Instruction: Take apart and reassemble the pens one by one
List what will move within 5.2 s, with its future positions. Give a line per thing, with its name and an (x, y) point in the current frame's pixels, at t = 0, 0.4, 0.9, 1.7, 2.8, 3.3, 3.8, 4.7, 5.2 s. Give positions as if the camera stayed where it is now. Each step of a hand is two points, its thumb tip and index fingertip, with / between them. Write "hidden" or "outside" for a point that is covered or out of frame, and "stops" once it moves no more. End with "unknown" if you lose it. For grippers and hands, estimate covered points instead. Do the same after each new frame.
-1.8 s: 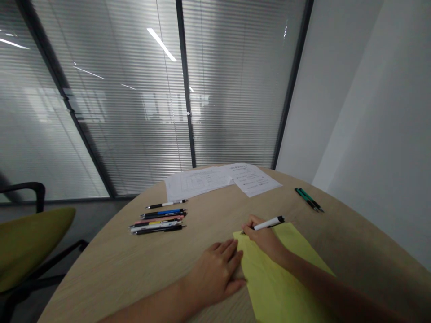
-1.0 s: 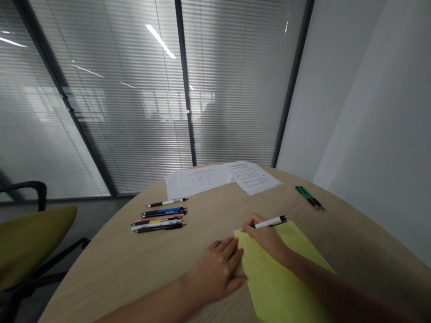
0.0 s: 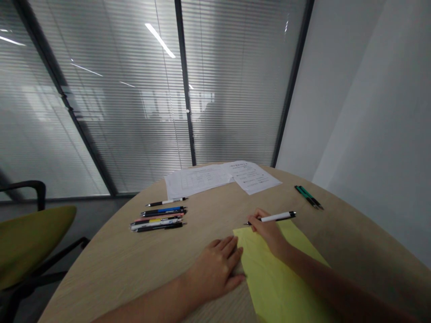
white pen with black grip: (271, 218) (285, 210) (303, 214) hidden (329, 206) (298, 194) (293, 190) (302, 194) (301, 194)
left hand: (243, 281)/(243, 252) (243, 280)/(243, 252) (242, 276)/(242, 251) (227, 250)/(222, 224) stops
right hand: (248, 216)/(255, 224) (261, 204)/(267, 211) (291, 201)/(290, 216) unknown

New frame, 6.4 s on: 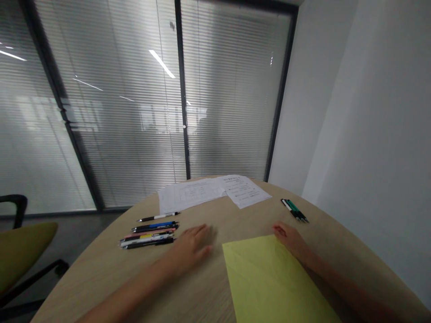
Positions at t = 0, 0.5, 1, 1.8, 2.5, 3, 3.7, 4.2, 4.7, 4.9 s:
white pen with black grip: (158, 216) (166, 214) (166, 208) (208, 236) (199, 235) (199, 233) (215, 235) (225, 238) (226, 232) (235, 229)
black pen grip sleeve: (147, 219) hidden hidden (210, 254) (203, 248) (204, 246) (221, 248) (234, 250) (238, 240) (248, 230)
left hand: (208, 246)/(208, 227) (168, 216)/(169, 216) (171, 207)/(173, 206) (207, 205)/(206, 225) (197, 205)/(191, 223) (195, 204)/(189, 222) (201, 204)/(206, 222) (211, 214)/(220, 228) (208, 210)/(221, 225) (218, 219)/(221, 224)
right hand: (274, 228)/(272, 231) (274, 227)/(273, 232) (275, 227)/(275, 234) (275, 228)/(275, 234) (276, 228)/(276, 235) (276, 229)/(275, 233) (268, 233)/(266, 237) (239, 260)/(242, 265) (245, 245)/(249, 257) (255, 229)/(258, 243)

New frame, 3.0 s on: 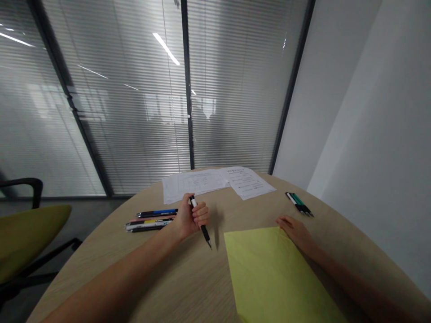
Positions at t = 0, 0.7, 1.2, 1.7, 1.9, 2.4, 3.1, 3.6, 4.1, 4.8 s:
white pen with black grip: (201, 221) (216, 224) (226, 227) (228, 221) (237, 218) (242, 224) (242, 223) stops
black pen grip sleeve: (205, 233) (222, 236) (235, 239) (240, 229) (250, 221) (258, 220) (256, 223) (251, 223) stops
left hand: (197, 192)/(191, 210) (203, 193)/(208, 210) (213, 203)/(221, 217) (210, 199)/(223, 214) (220, 209)/(223, 213) (230, 234)/(229, 230) (227, 223)/(221, 237) stops
right hand: (278, 221)/(277, 225) (270, 225)/(267, 228) (239, 249)/(242, 254) (247, 235)/(250, 246) (257, 219)/(259, 233) (263, 214)/(268, 230) (265, 218)/(270, 233) (264, 218)/(264, 229) (260, 219)/(259, 223) (260, 218)/(261, 228)

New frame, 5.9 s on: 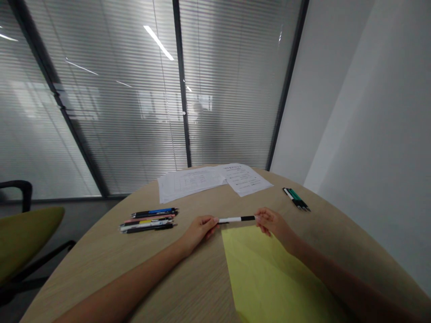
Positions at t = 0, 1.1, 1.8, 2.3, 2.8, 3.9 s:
white pen with black grip: (234, 219) (228, 215) (218, 211) (228, 230) (213, 259) (202, 236)
small metal pen tip cone: hidden (261, 214) (263, 211) (256, 223) hidden (259, 204)
black pen grip sleeve: (248, 218) (240, 214) (231, 210) (243, 225) hidden hidden
left hand: (220, 219)/(217, 231) (211, 213)/(210, 225) (205, 208)/(201, 218) (216, 236)/(215, 244) (243, 246)/(242, 253) (220, 232)/(223, 236)
right hand: (256, 219)/(256, 218) (261, 216)/(261, 215) (263, 214)/(262, 213) (253, 225)/(252, 226) (240, 249)/(237, 247) (260, 206)/(257, 206)

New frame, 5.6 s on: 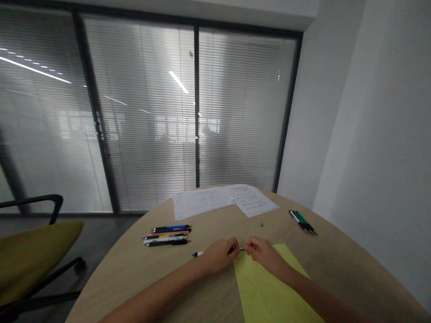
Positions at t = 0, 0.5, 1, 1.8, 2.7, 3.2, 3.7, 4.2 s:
white pen with black grip: (215, 252) (212, 249) (208, 247) (211, 247) (207, 243) (209, 241) (216, 244) (229, 243)
small pen spring: (244, 249) (252, 237) (252, 233) (252, 226) stops
thin dark pen refill: (241, 249) (238, 245) (235, 243) (237, 244) (250, 227) (242, 224) stops
black pen grip sleeve: (232, 249) (227, 246) (225, 244) (226, 245) (225, 242) (224, 241) (231, 243) (238, 242)
left hand: (236, 252)/(238, 253) (231, 246)/(233, 249) (227, 245)/(229, 247) (230, 245)/(231, 247) (225, 242)/(228, 245) (224, 246)/(227, 243) (234, 248)/(237, 246) (232, 247)/(235, 245)
right hand: (245, 247)/(248, 255) (256, 234)/(257, 242) (255, 224)/(255, 226) (243, 239)/(242, 243) (262, 231)/(261, 235) (244, 230)/(245, 232) (238, 242)/(240, 251) (245, 242)/(248, 250)

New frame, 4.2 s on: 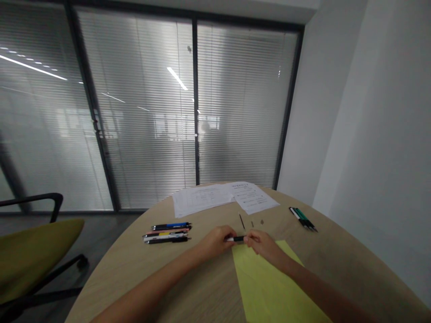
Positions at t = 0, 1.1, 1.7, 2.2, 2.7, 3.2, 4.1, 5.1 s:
white pen with black grip: (229, 240) (222, 232) (217, 227) (217, 228) (221, 229) (222, 232) (226, 233) (238, 231)
black pen grip sleeve: (238, 239) (248, 223) (232, 219) (231, 225) (227, 225) stops
left hand: (232, 244)/(235, 241) (222, 235)/(225, 237) (216, 230)/(219, 231) (216, 231)/(220, 231) (219, 233)/(224, 232) (223, 237)/(227, 233) (225, 240)/(229, 237) (220, 237)/(222, 240)
right hand: (245, 239)/(249, 247) (250, 223)/(247, 223) (236, 221)/(232, 220) (238, 225)/(232, 225) (232, 224)/(229, 228) (235, 231)/(231, 234) (236, 234)/(234, 236) (246, 231)/(247, 235)

